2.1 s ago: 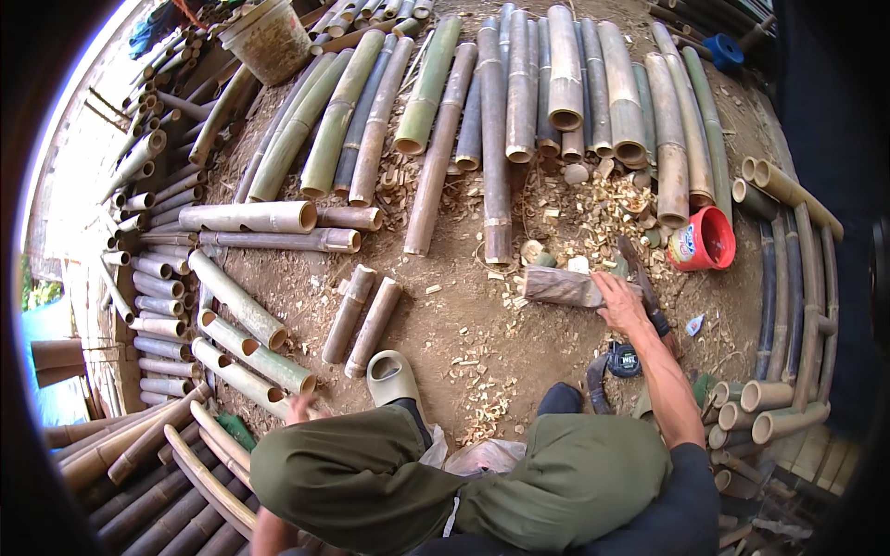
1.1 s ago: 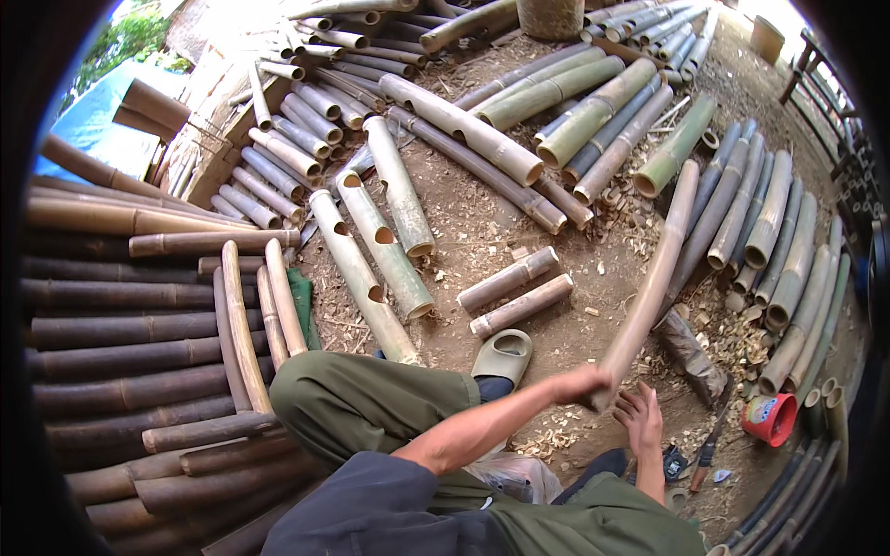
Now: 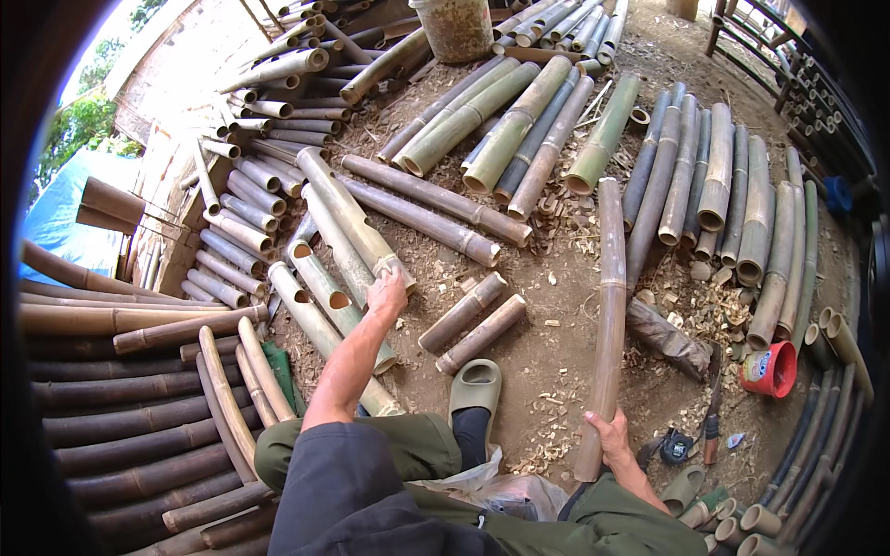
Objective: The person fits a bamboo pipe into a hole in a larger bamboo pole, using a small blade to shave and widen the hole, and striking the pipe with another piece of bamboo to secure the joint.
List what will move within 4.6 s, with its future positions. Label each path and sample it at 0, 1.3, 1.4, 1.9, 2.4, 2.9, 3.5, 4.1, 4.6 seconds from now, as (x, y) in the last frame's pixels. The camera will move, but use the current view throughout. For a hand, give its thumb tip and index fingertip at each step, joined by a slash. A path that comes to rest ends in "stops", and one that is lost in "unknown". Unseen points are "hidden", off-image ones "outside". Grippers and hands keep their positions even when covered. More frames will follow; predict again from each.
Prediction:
long light brown bamboo pole: (612, 327) (659, 356) (650, 351) (664, 359) (660, 359) stops
dark purplish notched bamboo pole: (421, 220) (421, 220) (421, 220) (421, 220) (421, 236) (576, 266) (547, 296) (583, 293) (636, 350)
thick pale bamboo tube with two holes: (353, 220) (376, 226) stops
left hand: (399, 288)/(393, 278) (645, 410)/(637, 365) (636, 404)/(624, 362) (472, 229)/(439, 247) (441, 237)/(454, 243) (555, 333)/(579, 323) (510, 334)/(559, 325) (561, 403)/(549, 381) (581, 437)/(580, 414)
right hand: (587, 415)/(596, 402) (680, 380)/(700, 361) (650, 378)/(664, 368) (644, 382)/(649, 379) (641, 379)/(646, 377) (645, 372)/(651, 374) (648, 374)/(653, 376) (639, 387)/(651, 387) (635, 403)/(630, 398)

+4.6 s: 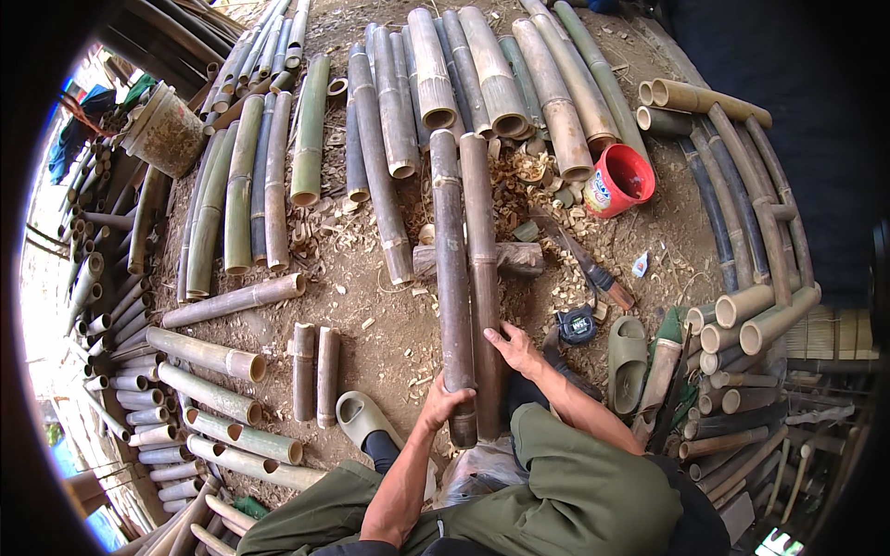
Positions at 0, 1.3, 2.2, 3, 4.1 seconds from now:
dark purplish notched bamboo pole: (453, 285) (447, 278) (446, 276) (443, 284) (459, 310)
small dark curved knife: (560, 361) (560, 361) (560, 361) (560, 361) (588, 347)
left hand: (470, 392)/(462, 371) (472, 395)/(450, 377) (477, 386)/(447, 364) (476, 395)/(441, 367) (494, 401)/(454, 367)
right hand: (488, 331)/(489, 325) (483, 337)/(483, 329) (483, 342)/(490, 329) (586, 327)/(594, 310) (595, 374)/(598, 345)

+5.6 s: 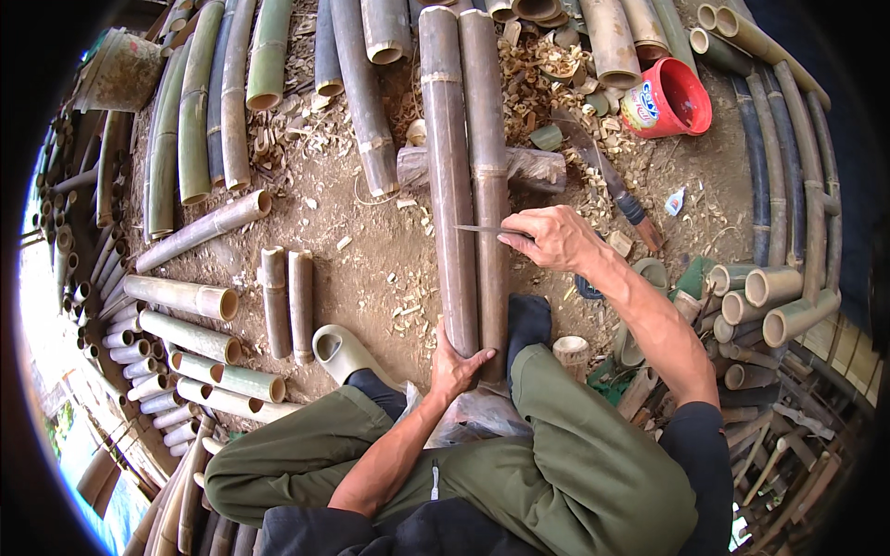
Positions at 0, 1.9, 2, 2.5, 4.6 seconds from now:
dark purplish notched bamboo pole: (451, 192) (210, 264) (207, 270) (193, 278) (193, 278)
small dark curved knife: (503, 231) (634, 241) (631, 250) (665, 200) (658, 198)
machete with wooden handle: (609, 178) (609, 178) (609, 178) (609, 178) (545, 100)
left hand: (492, 350)/(447, 313) (329, 284)/(321, 283) (303, 279)/(301, 280) (358, 254)/(337, 241) (620, 241)/(612, 219)
right hand: (503, 237)/(509, 228) (618, 277)/(649, 249) (616, 274)/(648, 247) (671, 229)/(679, 198) (638, 328)/(710, 277)

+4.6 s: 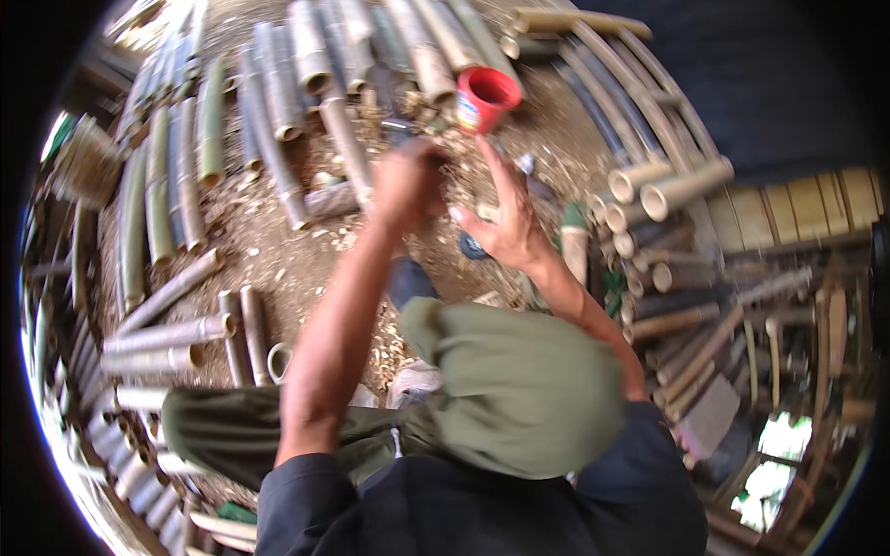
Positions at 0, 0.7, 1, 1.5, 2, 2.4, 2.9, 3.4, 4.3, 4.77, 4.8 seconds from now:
machete with wooden handle: (398, 128) (306, 181) (338, 219) (340, 233) (339, 236) (342, 238) (346, 238) (326, 198) (342, 266) stops
thick pale bamboo mallet: hidden (524, 328) (532, 195) (469, 106) (435, 88) (443, 75) (441, 86) (483, 90) (429, 234) (448, 188) (445, 196)
left hand: (446, 169)/(437, 161) (284, 188)/(267, 212) (306, 203)/(282, 223) (305, 218)/(281, 236) (308, 223)/(286, 238) (308, 226)/(288, 242) (313, 230)/(293, 244) (294, 210)/(283, 208) (297, 267)/(298, 268) stops
right hand: (476, 207)/(500, 145) (530, 373)/(545, 349) (555, 232)/(551, 221) (462, 129)/(461, 114) (408, 128)/(407, 72) (404, 105)/(404, 61) (414, 152)/(401, 110) (453, 102)/(457, 81) (440, 203)/(411, 196) (465, 180)/(425, 162) (462, 189)/(423, 172)

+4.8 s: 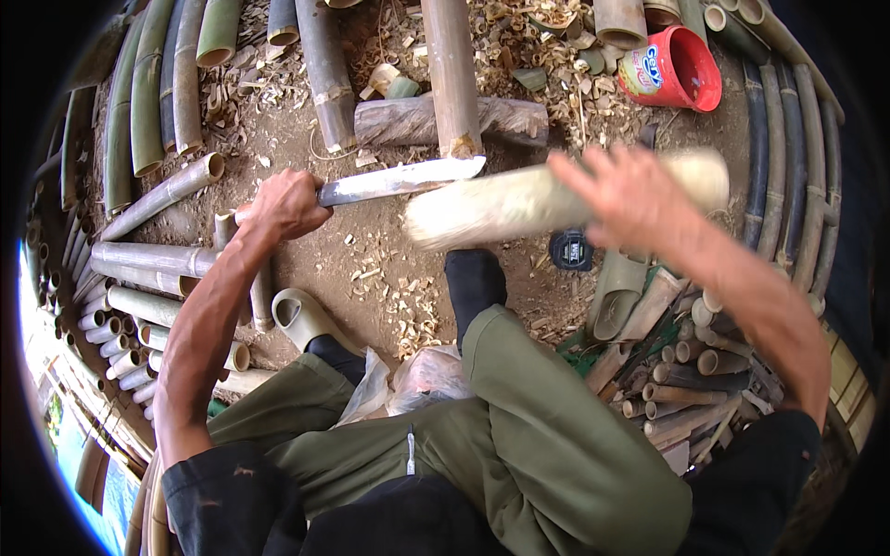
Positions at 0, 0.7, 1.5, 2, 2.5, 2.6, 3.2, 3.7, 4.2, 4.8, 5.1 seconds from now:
machete with wooden handle: (381, 182) (384, 173) (397, 130) (397, 134) (383, 141) (386, 141) (379, 150) (383, 190) (385, 191) (385, 181) (384, 178)
thick pale bamboo mallet: (563, 197) (566, 186) (684, 147) (559, 99) (631, 55) (658, 61) (510, 141) (600, 97) (552, 106) (504, 239) (529, 205)
left hand: (322, 207)/(321, 202) (321, 195)/(321, 189) (342, 144)/(305, 151) (348, 152)/(306, 164) (347, 154)/(302, 172) (347, 155)/(304, 172) (350, 162)/(309, 177) (331, 215)/(322, 200) (328, 218)/(321, 204) (313, 199)/(311, 191) (315, 191)/(313, 184)
right hand: (593, 208)/(554, 161) (587, 226)/(567, 180) (674, 229)/(674, 146) (581, 161)/(593, 71) (580, 81)/(617, 2) (573, 99)/(611, 21) (542, 193)/(546, 104) (589, 163)/(626, 61) (575, 199)/(597, 84) (544, 232)/(499, 198) (561, 209)/(527, 173)

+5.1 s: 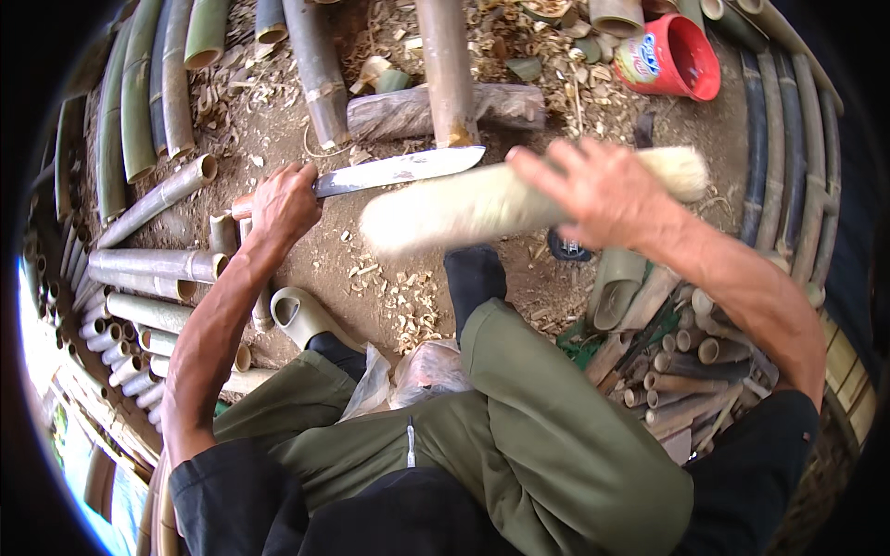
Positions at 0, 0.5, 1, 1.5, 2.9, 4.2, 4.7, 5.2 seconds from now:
long light brown bamboo pole: (453, 111) (453, 111) (453, 111) (453, 111) (442, 148) (460, 97) (463, 86) (463, 86)
machete with wooden handle: (380, 172) (307, 73) (382, 142) (388, 143) (236, 136) (236, 136) (267, 138) (596, 165)
thick pale bamboo mallet: (528, 197) (515, 308) (621, 113) (559, 105) hidden (550, 305) stops
short brown bamboo pipe: (261, 307) (261, 307) (261, 307) (261, 307) (261, 307) (261, 307) (261, 307) (264, 249)
left hand: (310, 188)/(308, 181) (306, 130)/(293, 167) (338, 156)/(295, 178) (342, 161)/(306, 178) (456, 174)/(429, 161) (460, 200)/(438, 188) (340, 167)/(331, 174) (284, 291)/(261, 285)
right hand: (561, 201)/(526, 166) (573, 315)/(541, 249) (625, 200)/(643, 114) (565, 191)/(584, 94) (518, 243)/(544, 215) (571, 327)/(587, 311) (412, 189)/(413, 162) (581, 227)/(590, 212)

